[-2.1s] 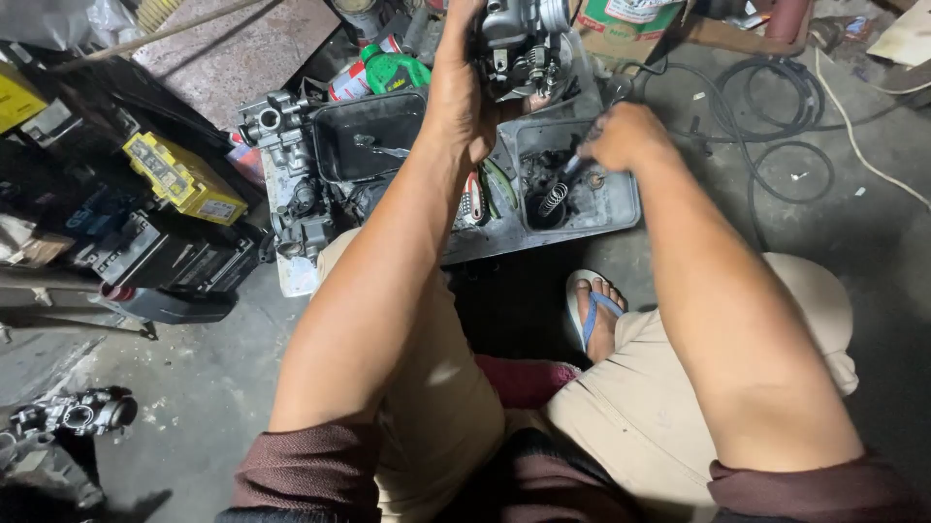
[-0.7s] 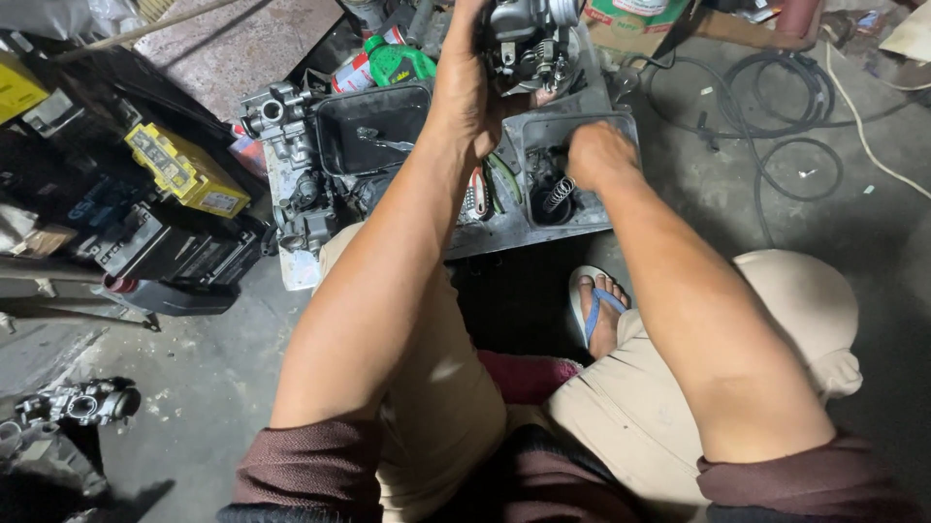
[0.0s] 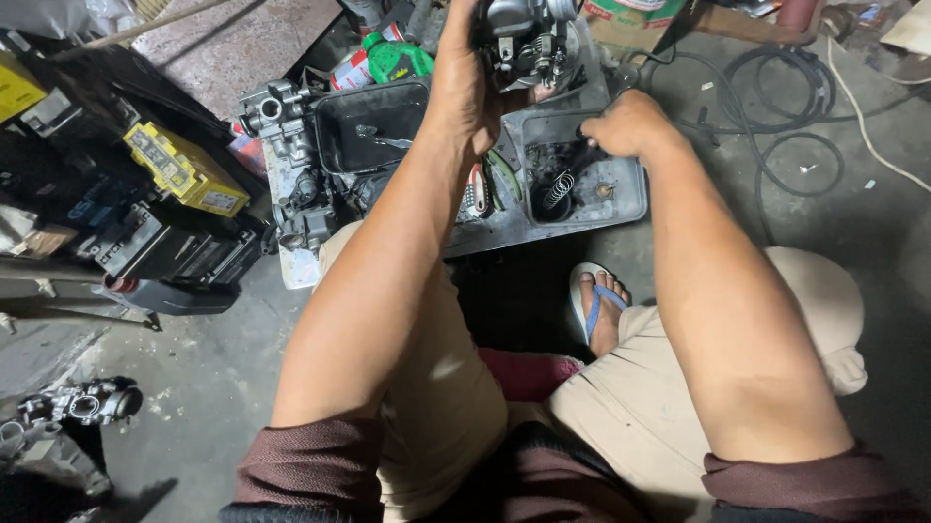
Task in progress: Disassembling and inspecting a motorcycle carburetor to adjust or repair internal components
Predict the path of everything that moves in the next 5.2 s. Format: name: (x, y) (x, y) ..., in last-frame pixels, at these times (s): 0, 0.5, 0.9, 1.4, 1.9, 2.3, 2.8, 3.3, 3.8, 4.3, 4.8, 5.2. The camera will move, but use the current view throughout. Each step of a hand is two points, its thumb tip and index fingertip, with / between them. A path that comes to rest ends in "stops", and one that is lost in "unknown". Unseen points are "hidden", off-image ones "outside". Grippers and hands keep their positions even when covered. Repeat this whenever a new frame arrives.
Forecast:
black cylindrical throttle slide: (589, 145) (590, 145) (590, 146) (591, 146) (591, 146) (591, 146) (591, 146) (590, 144) (614, 110) (582, 143) stops
right hand: (591, 131)/(603, 143) (589, 154)/(593, 154) (587, 154)/(587, 152) (603, 169)/(621, 180) (578, 223)/(598, 200) (582, 205)/(587, 197) (570, 212)/(593, 211) (594, 158)/(608, 148) (602, 125)/(618, 117) (601, 164)/(587, 142) (586, 164)/(592, 148) (581, 168)/(593, 152)

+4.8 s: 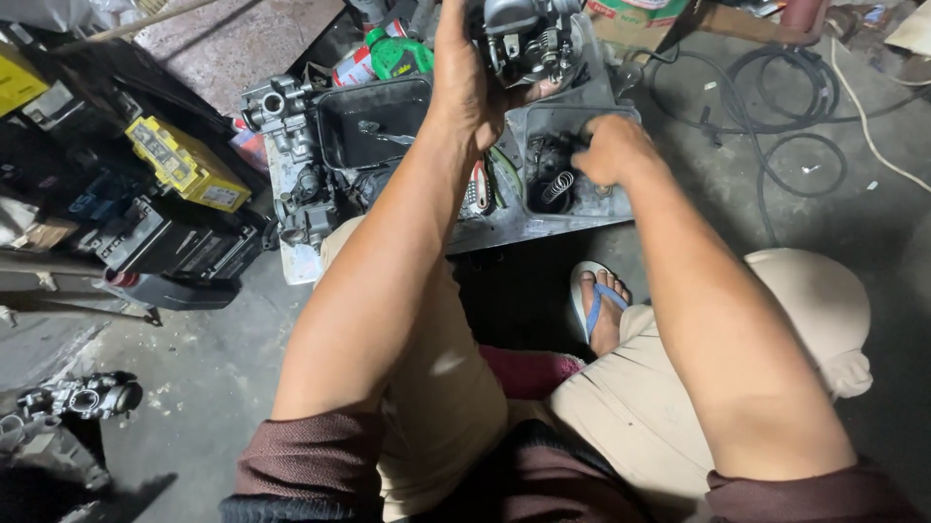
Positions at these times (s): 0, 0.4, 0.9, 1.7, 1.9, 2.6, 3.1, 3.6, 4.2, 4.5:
silver carburetor body: (529, 36) (530, 38) (531, 35) (533, 39) (526, 37) (522, 29) (516, 26) (512, 26) (512, 18) (497, 12)
black cylindrical throttle slide: (582, 142) (581, 144) (600, 122) hidden hidden hidden hidden hidden (587, 155) (587, 155)
left hand: outside/(531, 3) outside outside/(536, 0) outside outside/(528, 3) outside outside outside outside outside
right hand: (587, 162)/(594, 146) (582, 166)/(594, 150) (585, 140)/(613, 130) (557, 169)/(546, 145) (577, 171)/(571, 158) (536, 165)/(540, 153) (538, 163)/(536, 144) (539, 167)/(534, 159) (579, 50)/(577, 23) (594, 18)/outside

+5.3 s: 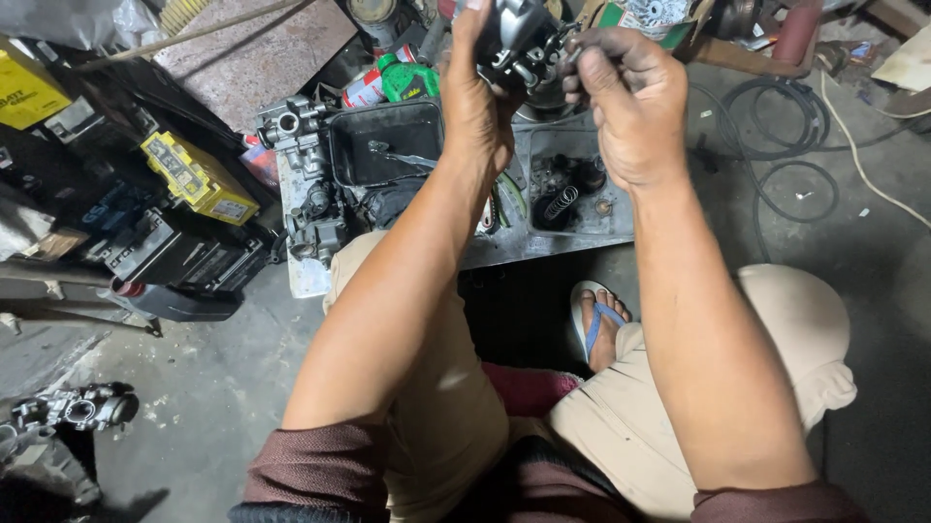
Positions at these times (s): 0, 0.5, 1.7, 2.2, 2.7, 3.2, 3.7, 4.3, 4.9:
silver carburetor body: (518, 41) (511, 35) (504, 52) (506, 59) (516, 64) stops
metal coil spring: (560, 203) (560, 203) (560, 203) (560, 203) (560, 203) (591, 157) (588, 180) hidden hidden
left hand: (473, 13)/(512, 5) (495, 27)/(493, 35) (504, 42)/(474, 41) (475, 38)/(472, 36) (466, 30)/(500, 24) (461, 28)/(492, 22) (462, 33)/(487, 24) (467, 17)/(481, 20) (462, 34)/(486, 27)
right hand: (583, 63)/(580, 44) (521, 80)/(518, 59) (527, 77)/(532, 61) (609, 63)/(609, 74) (579, 150)/(579, 138) (594, 170)/(585, 162) (605, 173)/(597, 168) (559, 205)/(569, 171) (546, 171)/(579, 155)

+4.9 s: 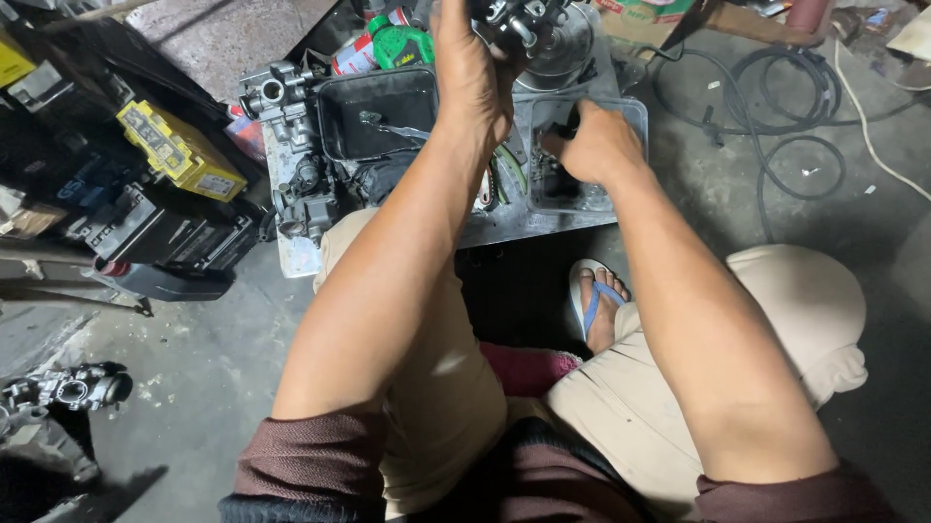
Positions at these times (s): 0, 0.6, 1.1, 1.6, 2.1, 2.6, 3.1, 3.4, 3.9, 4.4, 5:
silver carburetor body: (515, 22) (518, 9) outside outside outside outside outside outside outside (553, 20) (569, 34)
small metal screw: hidden hidden (575, 55) (574, 5) (563, 11) (564, 7) (568, 4) hidden hidden hidden hidden
left hand: outside outside outside outside outside outside outside outside outside (569, 15)/(514, 23) (564, 32)/(549, 38)
right hand: (544, 142)/(579, 124) (556, 170)/(556, 159) (576, 69)/(585, 43) (581, 25)/outside (568, 27)/outside (570, 20)/outside (574, 22)/outside outside (602, 34)/(612, 17) (593, 71)/(600, 54) (594, 55)/(635, 34)

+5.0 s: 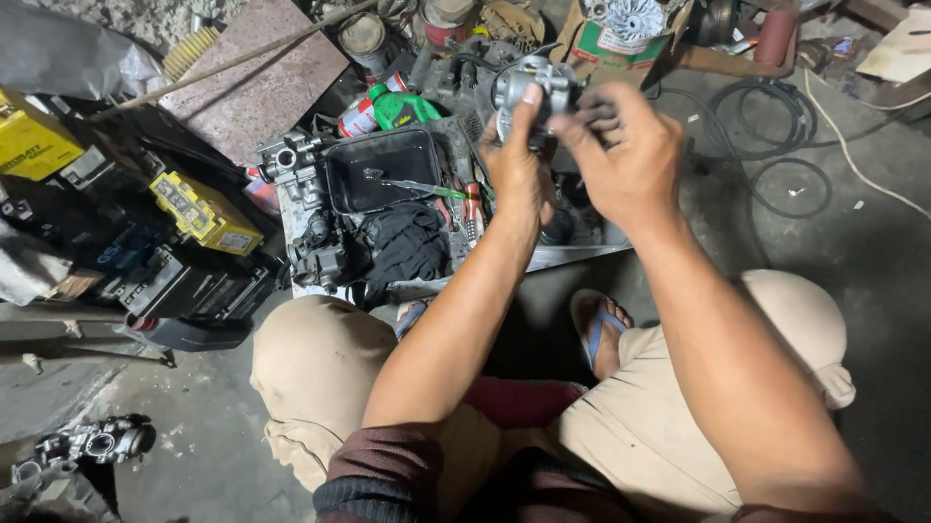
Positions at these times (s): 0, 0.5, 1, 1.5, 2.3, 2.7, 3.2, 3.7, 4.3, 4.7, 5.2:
silver carburetor body: (532, 102) (514, 90) (518, 91) (505, 80) (512, 65) (509, 78) stops
stars-and-stripes handled screwdriver: (473, 208) hidden hidden hidden (658, 60) (666, 71) (655, 79) (652, 82) stops
left hand: (525, 103)/(518, 103) (477, 84)/(509, 72) (490, 84)/(509, 75) (477, 75)/(505, 77) (551, 104)/(463, 30) (557, 117)/(470, 42) (550, 110)/(462, 43) stops
right hand: (551, 124)/(584, 105) (529, 188)/(526, 180) (530, 186)/(533, 183) (549, 179)/(558, 181) (663, 76)/(687, 65) (671, 98)/(704, 69) (660, 103)/(694, 69) (651, 104)/(684, 80) stops

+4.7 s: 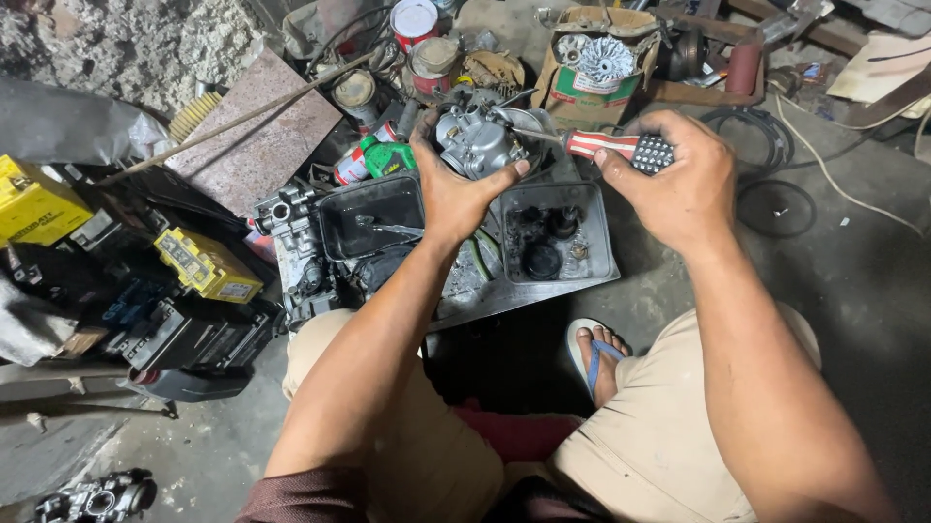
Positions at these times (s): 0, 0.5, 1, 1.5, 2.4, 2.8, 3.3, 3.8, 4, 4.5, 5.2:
silver carburetor body: (476, 139) (477, 139) (476, 143) (475, 142) (471, 144) (464, 142) (460, 141) (454, 134) (461, 141) (489, 160) (489, 199)
stars-and-stripes handled screwdriver: (599, 145) (599, 146) (593, 141) (588, 147) (577, 154) (574, 150) (570, 157) (578, 110) (564, 166) (547, 167) (542, 197)
left hand: (528, 163)/(436, 109) (526, 162)/(435, 108) (526, 167)/(431, 109) (525, 169)/(430, 107) (518, 174)/(419, 110) (513, 172)/(413, 108) (511, 167)/(404, 106) (490, 132)/(419, 133) (488, 137)/(433, 147) (464, 152)/(446, 157) (497, 201)/(460, 194)
right hand: (606, 160)/(634, 139) (609, 161)/(636, 139) (612, 153)/(635, 126) (649, 124)/(632, 159) (620, 138)/(612, 170) (616, 138)/(610, 166) (601, 152)/(599, 170) (582, 142)/(582, 130) (528, 196)/(533, 178) (498, 199)/(509, 150) (520, 224)/(514, 179)

